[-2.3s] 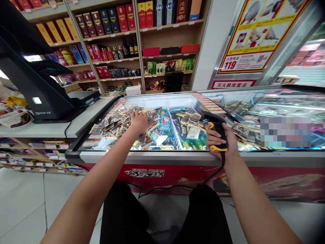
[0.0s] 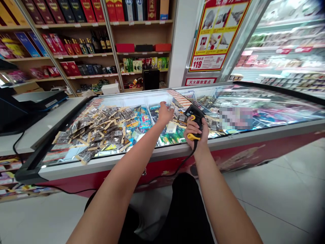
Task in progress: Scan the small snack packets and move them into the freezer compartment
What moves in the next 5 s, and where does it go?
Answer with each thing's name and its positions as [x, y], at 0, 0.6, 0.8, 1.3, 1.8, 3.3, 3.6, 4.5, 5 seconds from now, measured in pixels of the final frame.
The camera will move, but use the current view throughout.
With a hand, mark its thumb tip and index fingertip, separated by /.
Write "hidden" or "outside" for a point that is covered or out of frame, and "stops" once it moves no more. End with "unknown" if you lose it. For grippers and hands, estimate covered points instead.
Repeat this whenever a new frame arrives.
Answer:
black and yellow barcode scanner: [196, 121] [193, 122] [192, 121] [192, 121] [183, 123] [202, 120] [200, 119] [198, 119] [194, 119]
small brown snack packet: hidden hidden hidden [130, 114] [132, 110] [147, 113] [173, 103] hidden hidden
left hand: [174, 108]/[168, 103] [135, 117]/[133, 111] [129, 119]/[125, 114] [133, 119]/[131, 115] [132, 115]/[131, 107] [141, 109]/[139, 112] [168, 98]/[166, 97] [136, 113]/[133, 110] [135, 110]/[136, 107]
right hand: [202, 118]/[196, 116] [199, 118]/[191, 116] [199, 119]/[190, 117] [196, 118]/[188, 116] [182, 117]/[178, 122] [209, 118]/[201, 116] [208, 116]/[199, 116] [204, 114]/[196, 115] [198, 114]/[190, 116]

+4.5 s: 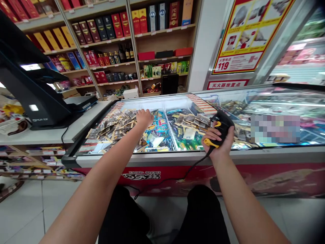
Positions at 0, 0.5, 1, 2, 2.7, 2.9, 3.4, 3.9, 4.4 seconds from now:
black and yellow barcode scanner: [221, 127] [216, 127] [195, 132] [215, 127] [214, 128] [214, 127] [214, 127] [209, 129] [204, 130]
small brown snack packet: hidden [153, 111] [161, 116] [166, 116] hidden hidden hidden hidden hidden
small brown snack packet: hidden hidden hidden hidden hidden hidden [151, 117] [162, 119] [171, 119]
left hand: [154, 117]/[151, 115] [153, 114]/[154, 112] [160, 118]/[160, 116] [163, 117]/[164, 115] [178, 120]/[176, 115] [160, 118]/[155, 114] [152, 120]/[151, 117] [163, 122]/[163, 118] [169, 123]/[171, 114]
right hand: [230, 122]/[219, 123] [221, 122]/[211, 123] [195, 124]/[194, 136] [221, 124]/[211, 125] [220, 124]/[212, 125] [220, 123]/[211, 124] [219, 122]/[211, 124] [213, 123]/[205, 125] [206, 124]/[198, 128]

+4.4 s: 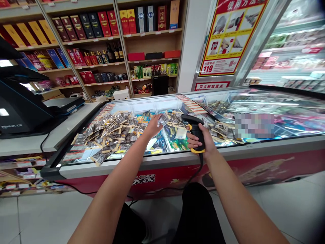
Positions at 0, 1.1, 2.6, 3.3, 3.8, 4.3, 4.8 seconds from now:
black and yellow barcode scanner: [196, 130] [204, 127] [204, 126] [186, 133] [186, 133] [190, 132] [201, 127]
small brown snack packet: [163, 120] [173, 110] hidden hidden hidden hidden hidden
small orange-edged snack packet: hidden hidden [156, 126] [152, 118] [153, 119] [153, 119] [175, 113]
left hand: [162, 124]/[163, 115] [171, 112]/[170, 107] [155, 128]/[156, 123] [150, 116]/[148, 115] [151, 118]/[150, 116] [152, 118]/[149, 115] [172, 112]/[171, 113]
right hand: [197, 124]/[190, 128] [208, 123]/[202, 125] [211, 123]/[202, 124] [183, 126]/[182, 135] [184, 127]/[183, 135] [190, 124]/[187, 133] [205, 123]/[197, 125]

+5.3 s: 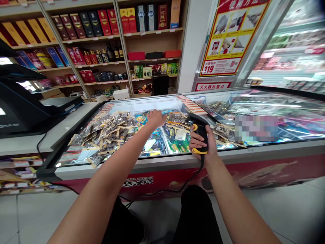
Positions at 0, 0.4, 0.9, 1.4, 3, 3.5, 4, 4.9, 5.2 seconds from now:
black and yellow barcode scanner: [200, 131] [199, 129] [199, 129] [185, 136] [202, 129] [199, 129] [198, 129] [193, 131] [184, 134]
small brown snack packet: hidden hidden [124, 108] [156, 122] hidden hidden hidden hidden hidden
small brown snack packet: hidden hidden hidden hidden hidden hidden hidden [145, 111] [154, 119]
left hand: [165, 115]/[160, 115] [123, 116]/[114, 113] [125, 111]/[126, 106] [151, 120]/[153, 112] unknown
right hand: [204, 125]/[195, 128] [204, 124]/[195, 127] [205, 126]/[195, 127] [183, 129]/[186, 142] [206, 126]/[198, 127] [204, 125]/[196, 127] [203, 127]/[195, 126] [195, 125]/[187, 131] [183, 128]/[183, 139]

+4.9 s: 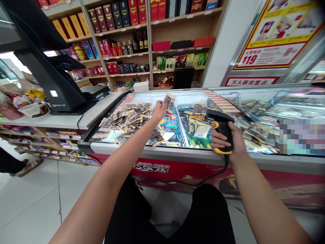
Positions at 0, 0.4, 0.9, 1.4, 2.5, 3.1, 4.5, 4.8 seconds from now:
black and yellow barcode scanner: [222, 127] [210, 130] [211, 129] [228, 127] [228, 126] [228, 126] [226, 128] [244, 127]
small brown snack packet: [169, 103] [176, 112] [176, 111] hidden hidden hidden hidden hidden
small brown snack packet: hidden hidden hidden hidden hidden [160, 114] hidden [189, 104]
left hand: [166, 104]/[165, 103] [174, 114]/[173, 112] [174, 114]/[171, 112] unknown
right hand: [226, 121]/[215, 126] [210, 123]/[208, 134] [213, 123]/[207, 130] [234, 123]/[224, 124] [232, 122]/[223, 124] [233, 123]/[223, 123] [230, 123]/[220, 128] [254, 128]/[243, 124]

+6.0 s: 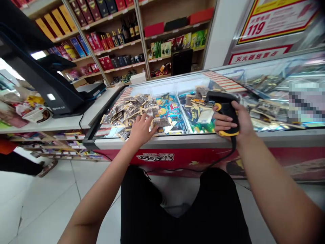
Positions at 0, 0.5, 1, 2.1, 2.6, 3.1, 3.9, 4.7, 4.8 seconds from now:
black and yellow barcode scanner: [225, 109] [225, 109] [223, 110] [211, 117] [236, 106] [237, 106] [232, 108] [226, 108] [220, 109]
small brown snack packet: [161, 123] [166, 123] [171, 108] [167, 106] [199, 82] [211, 90] hidden hidden hidden
small brown snack packet: hidden hidden hidden hidden hidden hidden [155, 114] [166, 108] [169, 105]
left hand: [156, 126]/[154, 121] [162, 127]/[158, 128] [170, 114]/[169, 103] [165, 102]/[163, 104] [192, 84]/[186, 71] [208, 88]/[204, 79] [158, 119]/[156, 110] [163, 112]/[167, 102] [166, 108]/[168, 99]
right hand: [228, 103]/[218, 109] [230, 105]/[231, 119] [224, 103]/[214, 111] [210, 109]/[209, 119] [247, 103]/[234, 103] [246, 102]/[235, 104] [241, 103]/[228, 106] [231, 102]/[220, 107] [223, 103]/[214, 109]

